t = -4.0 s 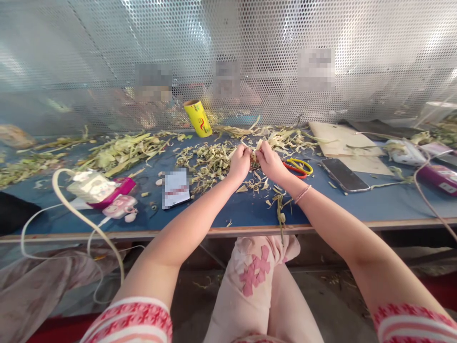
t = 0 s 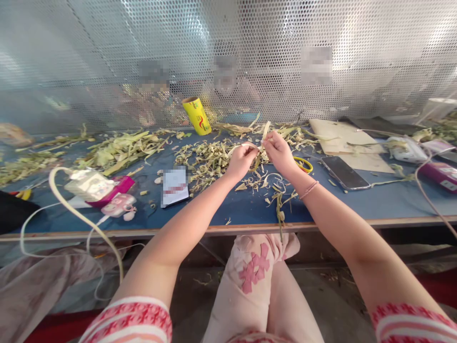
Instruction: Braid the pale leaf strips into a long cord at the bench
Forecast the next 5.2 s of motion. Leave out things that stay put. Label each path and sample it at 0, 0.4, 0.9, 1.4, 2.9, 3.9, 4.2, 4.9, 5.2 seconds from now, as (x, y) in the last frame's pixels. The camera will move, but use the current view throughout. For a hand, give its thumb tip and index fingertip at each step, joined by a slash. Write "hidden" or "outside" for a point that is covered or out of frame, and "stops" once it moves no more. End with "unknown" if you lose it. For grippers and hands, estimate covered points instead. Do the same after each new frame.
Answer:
left hand: (259, 149)/(256, 154) (256, 152)/(255, 153) (254, 152)/(252, 153) (254, 149)/(250, 152) (257, 141)/(251, 151) (264, 150)/(263, 152) (263, 149)/(266, 152) (260, 151)/(255, 154) (256, 147)/(251, 150)
right hand: (261, 141)/(265, 145) (265, 153)/(267, 155) (262, 156)/(262, 158) (260, 155)/(260, 159) (256, 142)/(258, 146) (261, 145)/(267, 150) (261, 144)/(267, 149) (259, 145)/(263, 149) (264, 145)/(264, 141)

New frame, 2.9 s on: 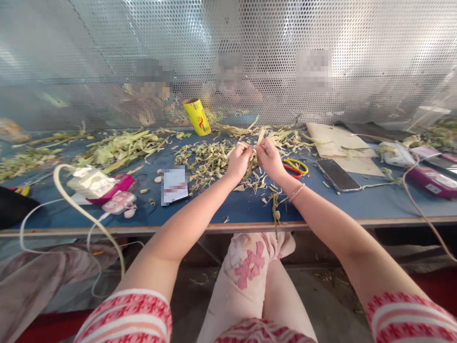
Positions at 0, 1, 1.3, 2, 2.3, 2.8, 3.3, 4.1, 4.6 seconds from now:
left hand: (255, 143)/(249, 153) (262, 152)/(261, 155) (261, 151)/(263, 154) (258, 153)/(253, 156) (254, 149)/(249, 152) (253, 144)/(248, 149) (254, 144)/(253, 153) (244, 145)/(245, 143) (262, 164)/(265, 155)
right hand: (254, 145)/(256, 149) (259, 148)/(265, 152) (259, 147)/(264, 152) (257, 148)/(260, 151) (261, 148)/(261, 144) (253, 159)/(246, 156) (262, 151)/(253, 143) (258, 153)/(263, 156) (262, 151)/(270, 158)

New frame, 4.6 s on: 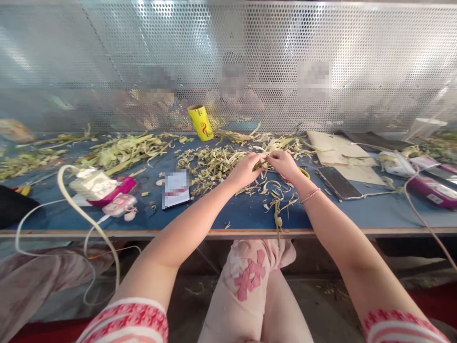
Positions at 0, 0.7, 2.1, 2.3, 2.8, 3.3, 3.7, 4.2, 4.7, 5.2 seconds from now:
left hand: (264, 170)/(268, 161) (259, 163)/(264, 155) (256, 159)/(255, 156) (258, 159)/(255, 156) (260, 159)/(255, 157) (261, 158)/(255, 156) (258, 154)/(258, 154) (255, 153)/(253, 153) (261, 160)/(261, 160) (259, 154)/(260, 158)
right hand: (264, 157)/(272, 165) (262, 162)/(258, 150) (267, 161)/(257, 161) (258, 164)/(252, 161) (262, 152)/(260, 153) (260, 153)/(264, 156) (260, 155)/(263, 155) (263, 154)/(265, 153) (262, 155)/(263, 147) (259, 155)/(261, 155)

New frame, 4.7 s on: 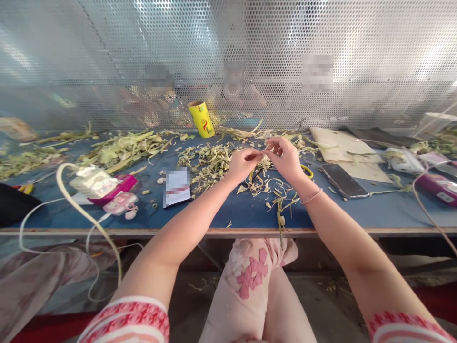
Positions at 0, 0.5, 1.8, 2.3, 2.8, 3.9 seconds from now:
right hand: (265, 152)/(265, 144) (261, 152)/(263, 152) (268, 141)/(263, 145) (266, 146)/(254, 149) (263, 151)/(261, 152) (264, 150)/(265, 149)

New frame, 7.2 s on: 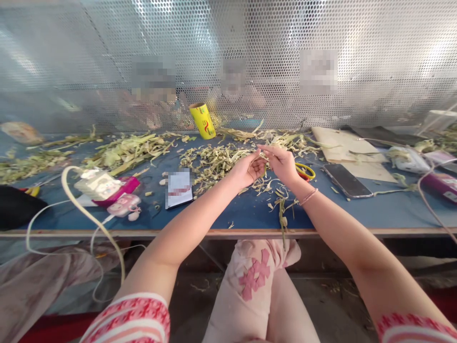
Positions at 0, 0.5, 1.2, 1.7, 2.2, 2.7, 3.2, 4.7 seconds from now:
right hand: (266, 152)/(256, 148) (268, 149)/(259, 145) (264, 152)/(266, 155) (262, 153)/(265, 157) (263, 150)/(267, 155) (261, 149)/(265, 155) (262, 150)/(266, 158) (265, 147)/(271, 155)

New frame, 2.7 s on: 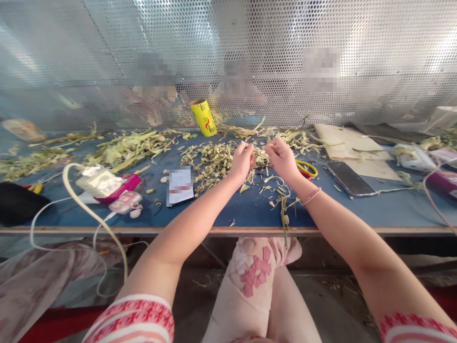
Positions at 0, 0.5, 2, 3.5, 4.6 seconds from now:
left hand: (255, 138)/(251, 151) (264, 146)/(260, 153) (268, 148)/(264, 157) (265, 156)/(262, 155) (267, 155)/(265, 158)
right hand: (263, 146)/(267, 152) (264, 147)/(269, 155) (268, 144)/(273, 152) stops

